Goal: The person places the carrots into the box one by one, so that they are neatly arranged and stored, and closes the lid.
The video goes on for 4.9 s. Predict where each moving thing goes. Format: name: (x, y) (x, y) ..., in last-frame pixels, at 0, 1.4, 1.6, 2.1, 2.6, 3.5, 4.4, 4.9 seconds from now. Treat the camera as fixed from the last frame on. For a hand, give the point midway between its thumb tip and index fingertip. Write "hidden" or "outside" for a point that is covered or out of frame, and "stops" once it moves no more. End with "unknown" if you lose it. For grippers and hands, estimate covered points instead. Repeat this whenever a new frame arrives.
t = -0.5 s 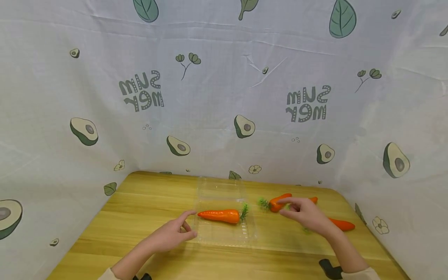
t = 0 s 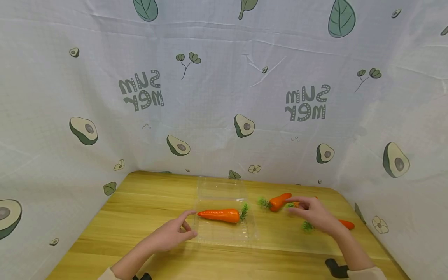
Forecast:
long orange toy carrot with green leaves: (344, 225) (344, 225) (344, 225) (344, 225) (344, 225) (344, 225) (329, 215) (328, 217)
right hand: (295, 207) (321, 208) (323, 208) (331, 209) (340, 213) (346, 217) (341, 217) (343, 223)

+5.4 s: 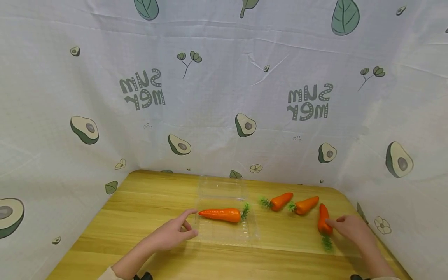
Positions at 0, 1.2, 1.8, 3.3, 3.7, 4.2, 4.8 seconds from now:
long orange toy carrot with green leaves: (324, 222) (322, 222) (323, 230) hidden (309, 234) stops
right hand: (342, 226) (342, 232) (345, 240) unknown

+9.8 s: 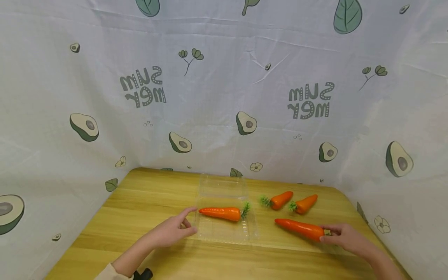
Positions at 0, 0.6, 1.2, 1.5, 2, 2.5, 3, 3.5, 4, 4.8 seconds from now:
long orange toy carrot with green leaves: (303, 229) (301, 226) (300, 221) (299, 220) (298, 217) (297, 214) (294, 211) (290, 208) (284, 206) (276, 204)
right hand: (329, 235) (327, 232) (326, 227) (326, 225) (324, 222) (323, 219) (320, 215) (316, 212) (311, 209) (303, 206)

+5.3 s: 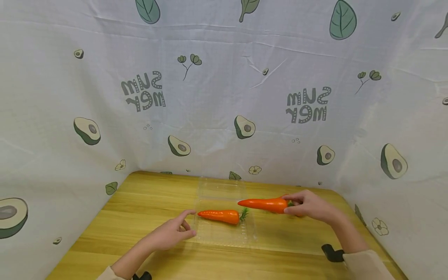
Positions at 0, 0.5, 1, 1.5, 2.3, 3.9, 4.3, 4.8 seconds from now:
long orange toy carrot with green leaves: (267, 205) (259, 204) (252, 204) (244, 205) (233, 212) (224, 223) stops
right hand: (291, 207) (283, 206) (275, 205) (268, 207) (256, 211) (244, 222) (244, 223) (243, 227)

